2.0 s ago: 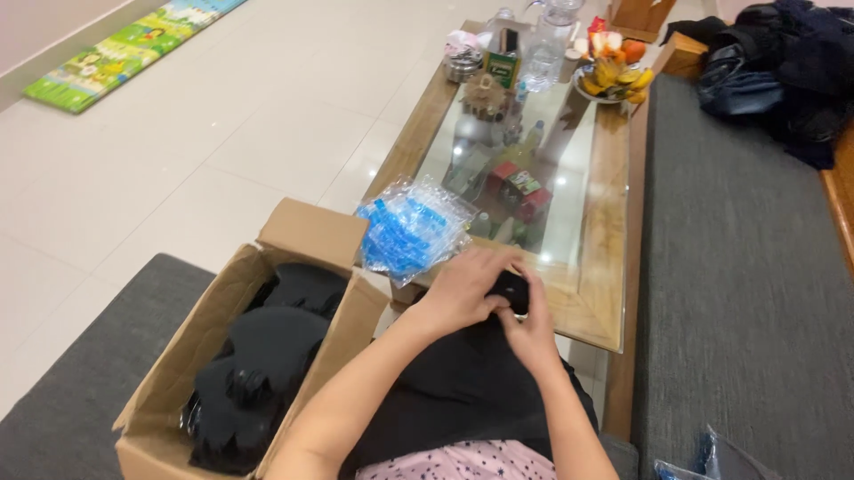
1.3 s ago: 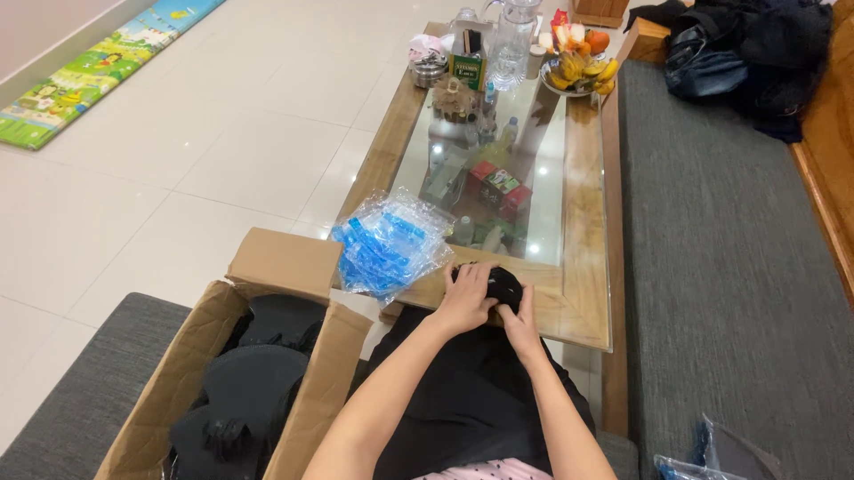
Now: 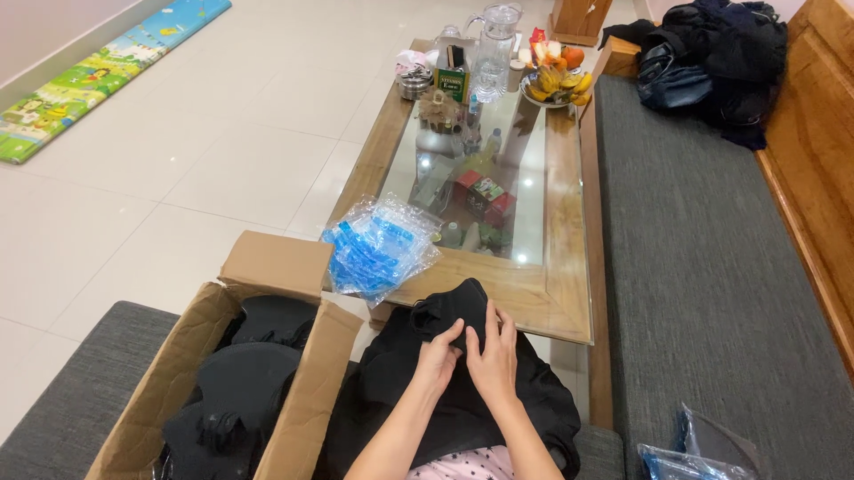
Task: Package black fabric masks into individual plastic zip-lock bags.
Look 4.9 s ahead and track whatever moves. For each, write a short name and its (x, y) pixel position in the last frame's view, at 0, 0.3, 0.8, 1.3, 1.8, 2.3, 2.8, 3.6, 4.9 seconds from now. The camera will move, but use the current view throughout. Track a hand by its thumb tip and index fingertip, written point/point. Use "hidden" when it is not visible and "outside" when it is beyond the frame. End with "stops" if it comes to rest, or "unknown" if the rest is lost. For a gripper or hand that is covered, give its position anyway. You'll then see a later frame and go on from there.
stack of black fabric masks: (450, 311) (448, 313) (447, 316) (443, 320) (434, 323) stops
black fabric mask: hidden hidden hidden hidden (490, 291) (506, 301) stops
left hand: (464, 322)/(456, 315) (462, 323)/(455, 313) (463, 328)/(454, 318) (455, 332)/(450, 319) (448, 330)/(438, 322) (449, 335)/(439, 324) (445, 336)/(442, 324) stops
right hand: (471, 330)/(490, 300) (471, 331)/(486, 303) (469, 334)/(480, 326) (470, 329)/(471, 328) (504, 304)/(507, 303) (523, 310)/(532, 304) (513, 312)/(514, 298) (458, 337)/(463, 309) (453, 337)/(456, 328)

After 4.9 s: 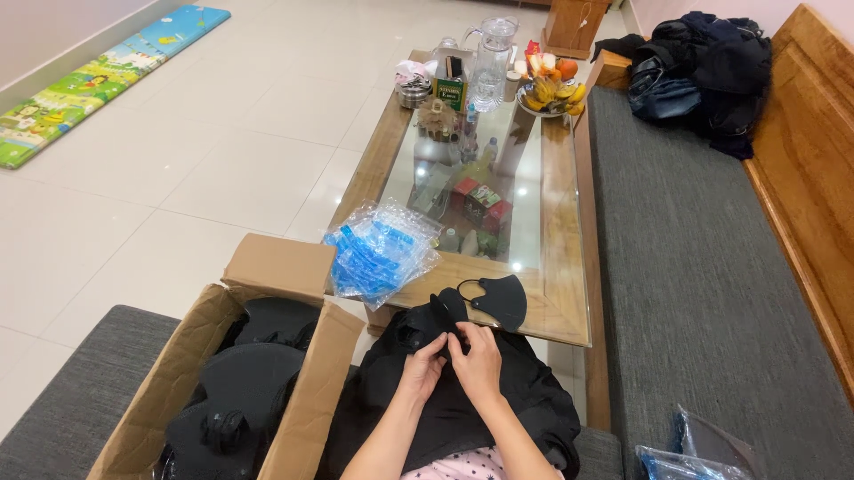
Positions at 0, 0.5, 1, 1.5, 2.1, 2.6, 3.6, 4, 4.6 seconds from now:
black fabric mask: hidden (444, 326) (499, 302) (500, 301) (497, 301) (500, 304) (500, 304) (500, 304) hidden
black fabric mask: hidden hidden hidden hidden hidden hidden hidden (445, 317) (503, 298)
right hand: (451, 335)/(454, 327) (464, 326)/(463, 319) (516, 311)/(520, 309) (512, 309)/(527, 295) (508, 312)/(517, 298) (455, 331)/(468, 303) (451, 333)/(454, 326) (462, 328)/(462, 321) (513, 313)/(520, 310)

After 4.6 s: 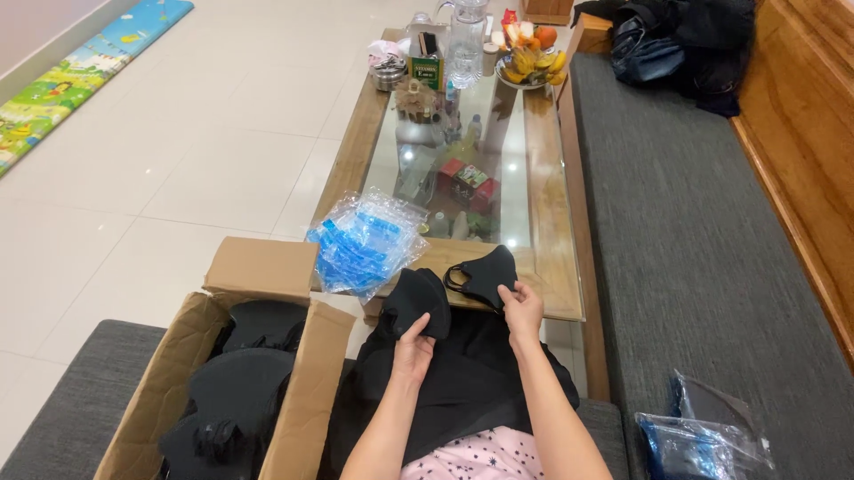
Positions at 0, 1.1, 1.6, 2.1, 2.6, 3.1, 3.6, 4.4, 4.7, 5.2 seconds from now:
black fabric mask: hidden hidden hidden hidden hidden (430, 301) (466, 282) (487, 285) stops
left hand: (430, 313)/(421, 305) (434, 315)/(423, 304) (438, 315)/(426, 302) (443, 324)/(439, 314) (443, 327)/(440, 312) (442, 319)/(427, 306) (434, 319)/(422, 306) (433, 318)/(423, 305) (432, 316)/(423, 307) (438, 321)/(433, 304)
right hand: (502, 288)/(509, 285) (497, 294)/(506, 280) (443, 306)/(459, 280) (441, 303)/(449, 271) (434, 292)/(436, 285) (446, 313)/(452, 298) (483, 297)/(485, 293) (497, 298)/(507, 287) (494, 294)/(507, 282) (446, 314)/(457, 286)

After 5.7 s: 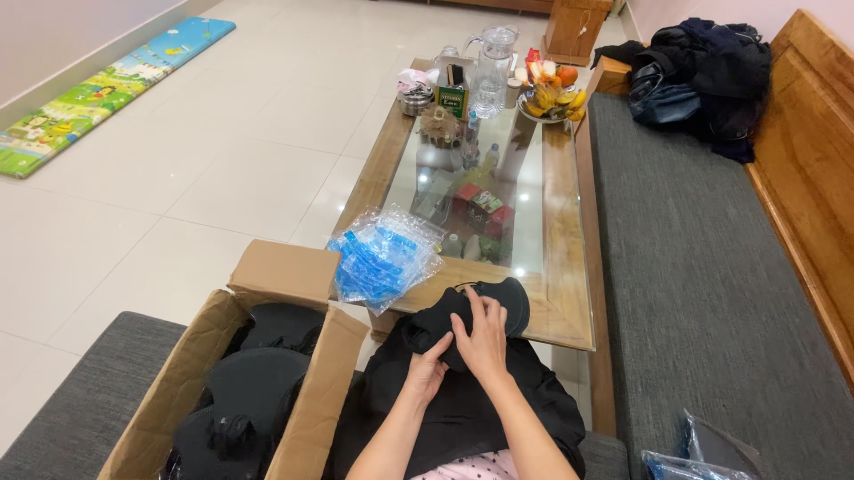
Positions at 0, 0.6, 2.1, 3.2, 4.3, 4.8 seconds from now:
right hand: (455, 316)/(466, 287) (447, 305)/(450, 298) (509, 319)/(522, 309) (457, 330)/(469, 303) (453, 317)/(456, 312) (466, 330)/(466, 327)

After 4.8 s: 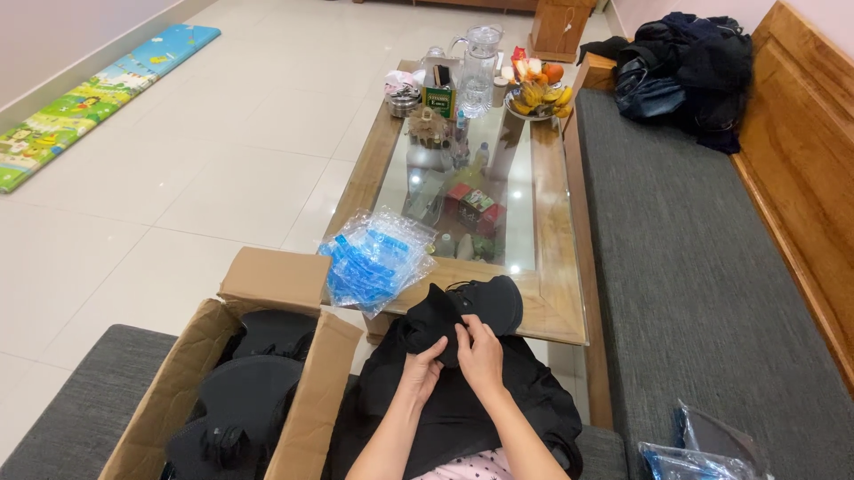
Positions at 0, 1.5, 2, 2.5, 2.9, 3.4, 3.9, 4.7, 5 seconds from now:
black fabric mask: (443, 316) (493, 302) (494, 301) (499, 302) (499, 302) (499, 302) (499, 302) hidden hidden
black fabric mask: hidden hidden hidden hidden hidden hidden (442, 317) (492, 301) (495, 306)
right hand: (459, 327)/(458, 324) (503, 317)/(511, 305) (503, 315)/(511, 303) (448, 331)/(464, 301) (453, 319)/(467, 287) (449, 309)/(449, 286) (451, 328)/(452, 317) (503, 318)/(505, 315) (509, 318)/(519, 310)

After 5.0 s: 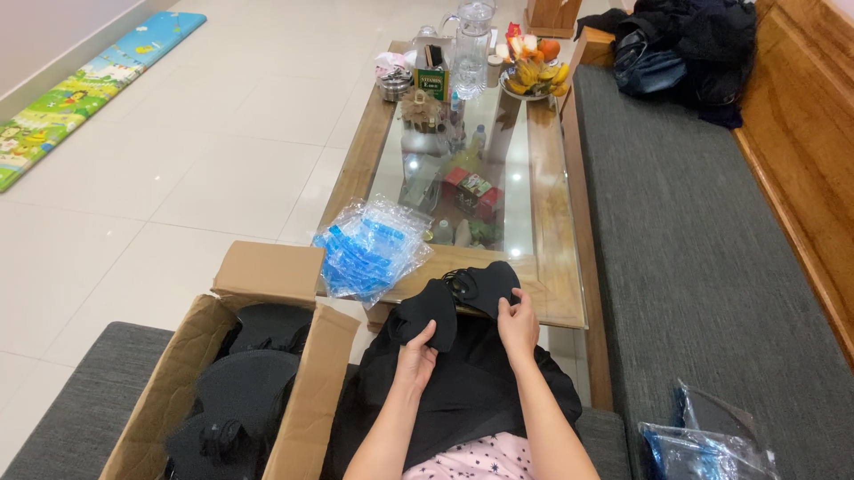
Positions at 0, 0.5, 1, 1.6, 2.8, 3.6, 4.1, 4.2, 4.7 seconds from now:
black fabric mask: hidden hidden hidden hidden (440, 302) (490, 282) stops
left hand: (435, 318)/(425, 309) (440, 318)/(428, 306) (440, 320)/(433, 305) (449, 329)/(439, 309) (443, 324)/(434, 308) (433, 317)/(425, 309) (440, 323)/(426, 308) stops
right hand: (505, 299)/(515, 292) (497, 301)/(506, 287) (447, 319)/(462, 288) (447, 294)/(449, 270) (456, 316)/(458, 309) (503, 296)/(506, 293) (503, 302)/(515, 288) (502, 303)/(510, 290) (461, 311)/(474, 293)

